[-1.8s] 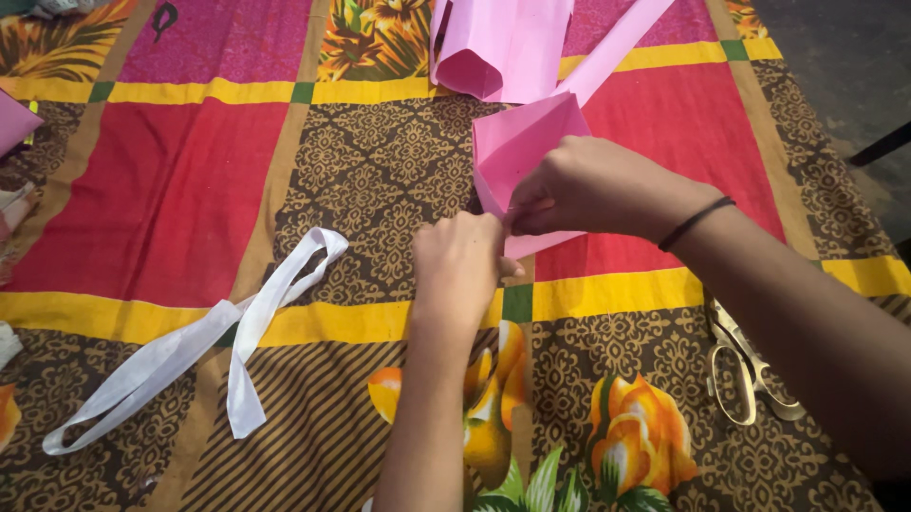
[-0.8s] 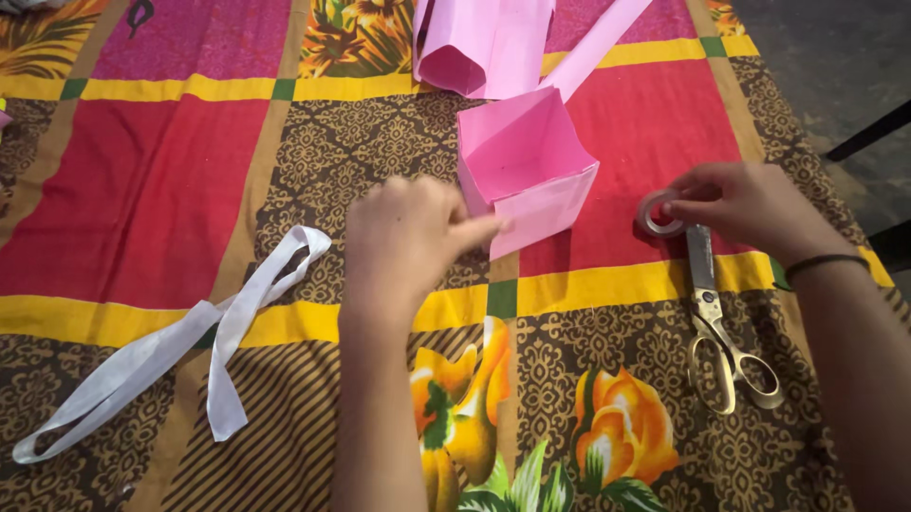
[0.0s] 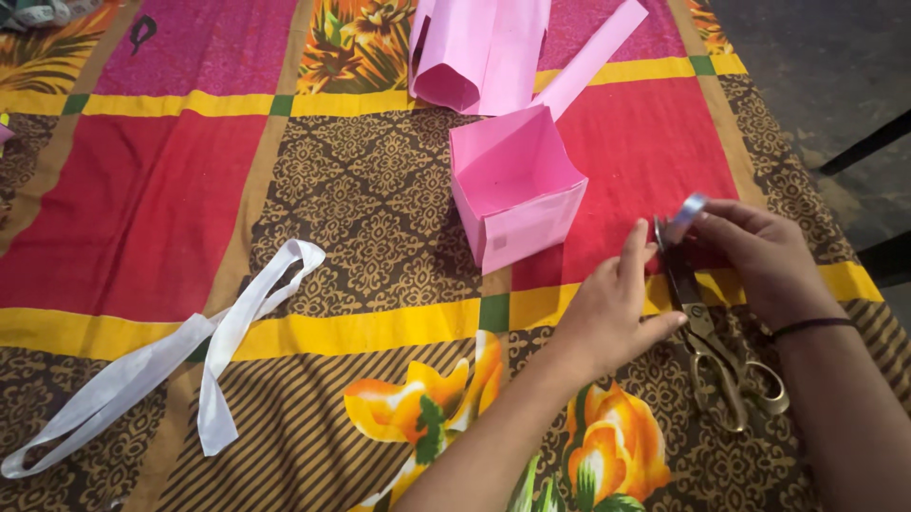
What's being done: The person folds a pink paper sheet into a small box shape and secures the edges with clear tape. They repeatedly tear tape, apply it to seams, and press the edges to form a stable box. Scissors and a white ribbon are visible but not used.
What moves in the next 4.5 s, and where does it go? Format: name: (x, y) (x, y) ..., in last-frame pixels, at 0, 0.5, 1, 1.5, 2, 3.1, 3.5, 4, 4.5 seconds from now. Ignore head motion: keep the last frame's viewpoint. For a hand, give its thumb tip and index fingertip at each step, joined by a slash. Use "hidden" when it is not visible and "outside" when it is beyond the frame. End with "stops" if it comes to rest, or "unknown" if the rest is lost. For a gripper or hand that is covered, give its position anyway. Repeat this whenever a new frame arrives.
clear tape roll: (685, 218) (700, 204) (649, 260) (636, 253) (581, 207) (586, 248) (579, 361) outside (658, 299)
gold-handled scissors: (697, 319) (697, 319) (697, 319) (697, 319) (697, 319) (702, 319) (698, 318) (677, 313) (677, 313)
left hand: (682, 320)/(638, 222) (690, 335)/(648, 246) (623, 207)/(648, 230) (612, 197)/(634, 204) (565, 158)/(570, 142) (618, 244)/(615, 140) (612, 253)/(625, 145) (618, 245)/(625, 189) (653, 326)/(659, 204)
right hand: (701, 220)/(686, 215) (710, 210)/(697, 208) (670, 232)/(673, 210) (672, 260)/(668, 228) (582, 242)/(604, 217) (722, 383)/(776, 387) (718, 359)/(765, 340) outside/(567, 427) (683, 277)/(670, 272)

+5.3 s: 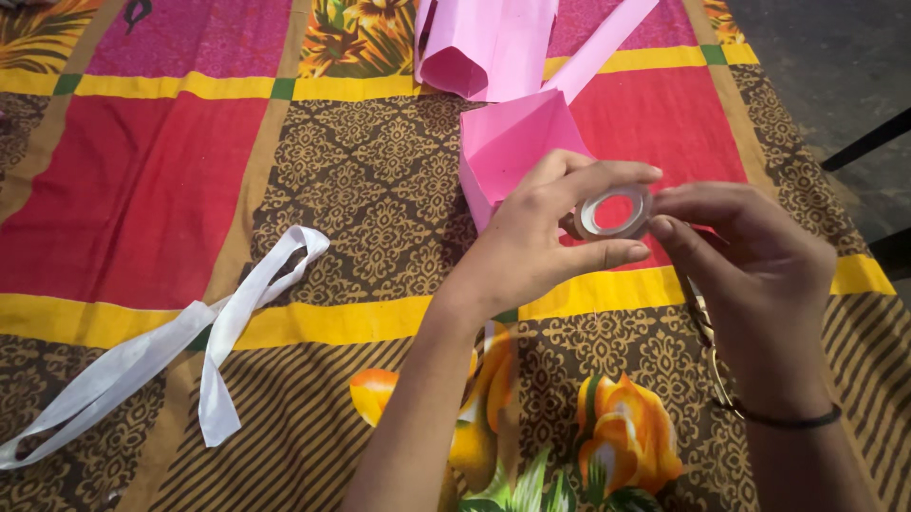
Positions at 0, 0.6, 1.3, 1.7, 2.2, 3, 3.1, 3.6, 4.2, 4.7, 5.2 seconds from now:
clear tape roll: (613, 212) (634, 195) (648, 191) (659, 189) (669, 179) (686, 162) (685, 195) (650, 241) (669, 256) (659, 241) (657, 261)
left hand: (649, 264)/(656, 174) (651, 241)/(659, 154) (626, 224)/(651, 153) (630, 201)/(665, 150) (631, 197)/(688, 165) (674, 265)/(638, 127) (681, 271)/(630, 125) (674, 243)/(651, 189) (716, 276)/(659, 163) (669, 214)/(668, 171) (702, 273)/(678, 182)
right hand: (660, 230)/(666, 204) (686, 214)/(685, 190) (680, 207)/(693, 186) (692, 193)/(689, 163) (710, 175)/(690, 165) (776, 138)/(762, 139) (755, 139)/(752, 136) (739, 154)/(731, 155) (735, 144)/(729, 143) (777, 133)/(763, 133) (767, 151)/(753, 154)

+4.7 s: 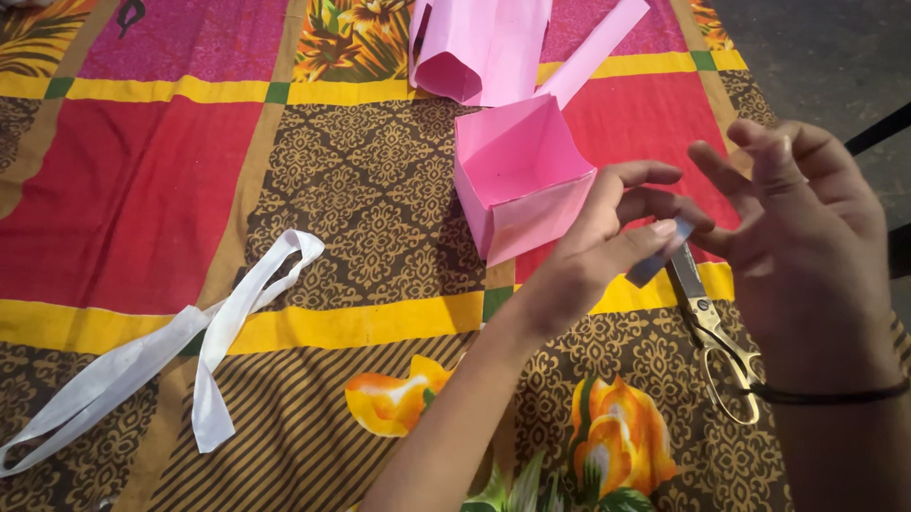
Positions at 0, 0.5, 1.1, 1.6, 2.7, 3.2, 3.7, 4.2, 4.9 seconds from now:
clear tape roll: (659, 252) (657, 272) (650, 277) (646, 268) (643, 276) (631, 279) (635, 287) (638, 295) (753, 425)
gold-handled scissors: (703, 313) (703, 313) (703, 313) (703, 313) (712, 325) (795, 327) (789, 310) (790, 328) (736, 305)
short strip of clear tape: hidden hidden hidden hidden hidden hidden hidden (678, 209) (658, 187)
left hand: (669, 226)/(668, 181) (703, 285)/(678, 193) (682, 294)/(687, 229) (670, 295)/(679, 226) (655, 309)/(683, 219) (641, 310)/(661, 228) (643, 323)/(669, 231) (645, 327)/(674, 222) (636, 295)/(661, 213)
right hand: (778, 147)/(763, 146) (766, 163)/(753, 165) (748, 175)/(740, 169) (740, 329)/(755, 342) (720, 397)/(749, 383) (835, 389)/(800, 377) (841, 378)/(845, 360) (829, 375)/(851, 370) (732, 335)/(756, 358)

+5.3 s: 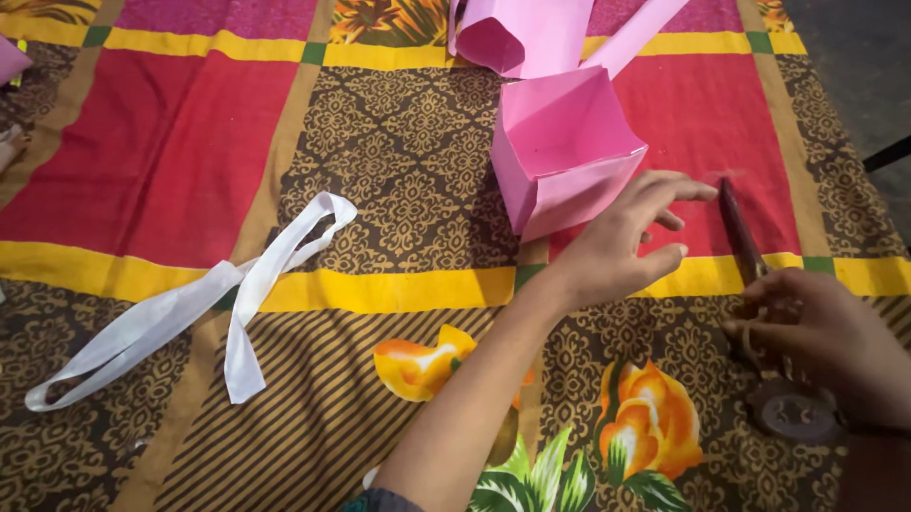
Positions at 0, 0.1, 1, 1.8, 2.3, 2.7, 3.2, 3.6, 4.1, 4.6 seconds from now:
gold-handled scissors: (754, 273) (751, 276) (742, 288) stops
short strip of clear tape: (722, 181) (722, 180) (539, 231) (525, 241) (526, 216) (526, 209) (526, 202) (538, 219) (536, 205) (535, 192)
left hand: (680, 257)/(710, 192) (683, 255)/(715, 192) (537, 233)/(500, 165) (545, 284)/(524, 215) (511, 213)/(504, 202) (512, 209)/(508, 200) (504, 205)/(498, 193) (529, 221)/(522, 209) (519, 209)/(513, 197) (517, 193)/(512, 180)
right hand: (732, 326)/(743, 305) (734, 326)/(730, 309) (574, 255)/(572, 236) (541, 261)/(541, 237) (545, 230)/(559, 218) (542, 218)/(553, 207) (551, 213)/(565, 204) (547, 233)/(551, 217) (554, 207)/(555, 200) (552, 194)/(551, 191)

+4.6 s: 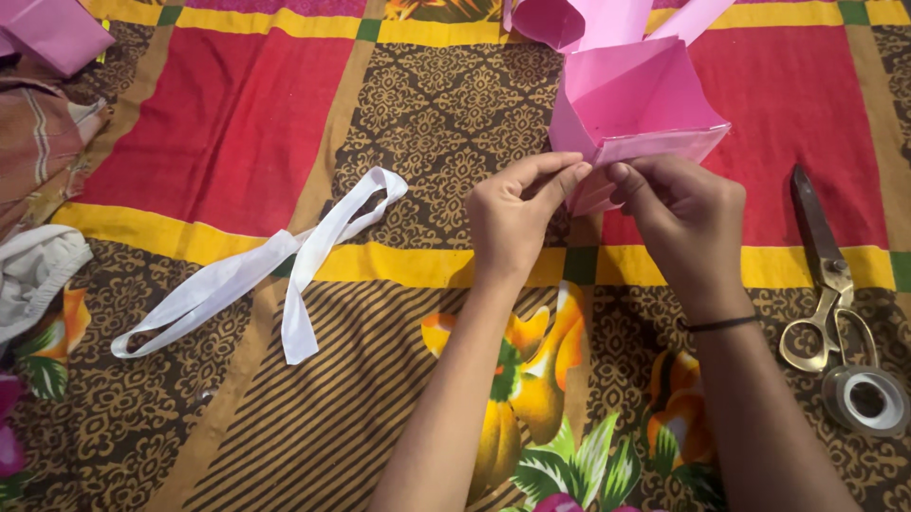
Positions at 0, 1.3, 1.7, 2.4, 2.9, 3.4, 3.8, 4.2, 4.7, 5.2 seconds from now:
clear tape roll: (865, 400) (865, 400) (865, 400) (865, 400) (865, 400) (864, 406) (757, 243) (682, 208) (676, 204) (704, 174)
left hand: (580, 168)/(575, 155) (584, 147)/(545, 148) (570, 142)/(547, 152) (595, 173)/(566, 145) (613, 182)/(554, 131) (658, 188)/(624, 157) (750, 299)/(737, 197) (674, 222)/(684, 157) (654, 211)/(676, 140) (700, 209)/(699, 134)
right hand: (618, 170)/(617, 167) (618, 159)/(621, 197) (645, 149)/(644, 182) (593, 168)/(592, 151) (707, 139)/(694, 107) (866, 384)/(865, 355) (807, 229)/(809, 213) (728, 191)/(700, 174) (721, 211)/(693, 190) (718, 186)/(713, 176)

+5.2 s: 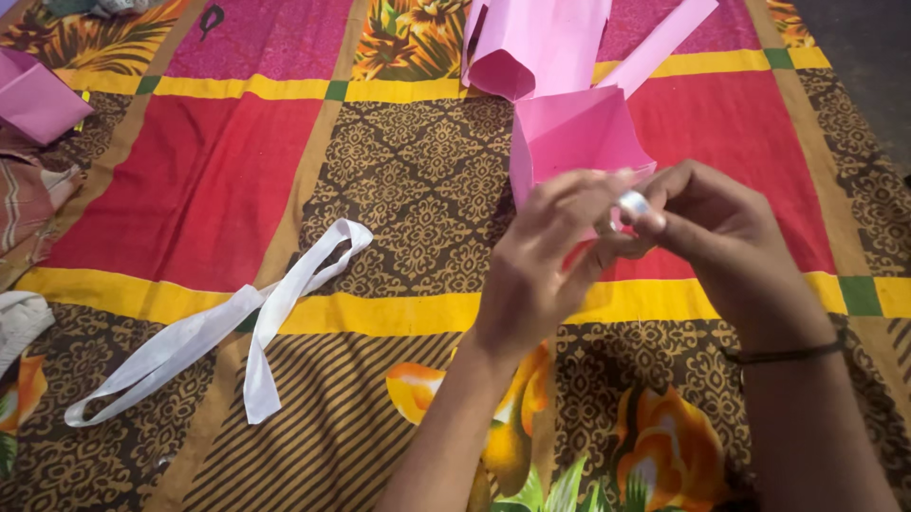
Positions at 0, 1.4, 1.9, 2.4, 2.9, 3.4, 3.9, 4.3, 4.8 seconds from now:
clear tape roll: (631, 215) (619, 220) (620, 223) (625, 218) (586, 230) (580, 240) (572, 224) (580, 237) (628, 256)
left hand: (634, 245)/(622, 179) (617, 239)/(602, 189) (622, 239)/(606, 194) (626, 245)/(611, 184) (604, 237)/(609, 202) (585, 228)/(573, 215) (570, 210)/(559, 210) (581, 208)/(569, 222) (589, 215)/(592, 203)
right hand: (651, 224)/(647, 214) (652, 229)/(628, 201) (655, 228)/(628, 203) (652, 210)/(635, 199) (629, 234)/(612, 216) (615, 254)/(604, 238) (618, 242)/(610, 208) (623, 239)/(632, 230) (654, 218)/(662, 205)

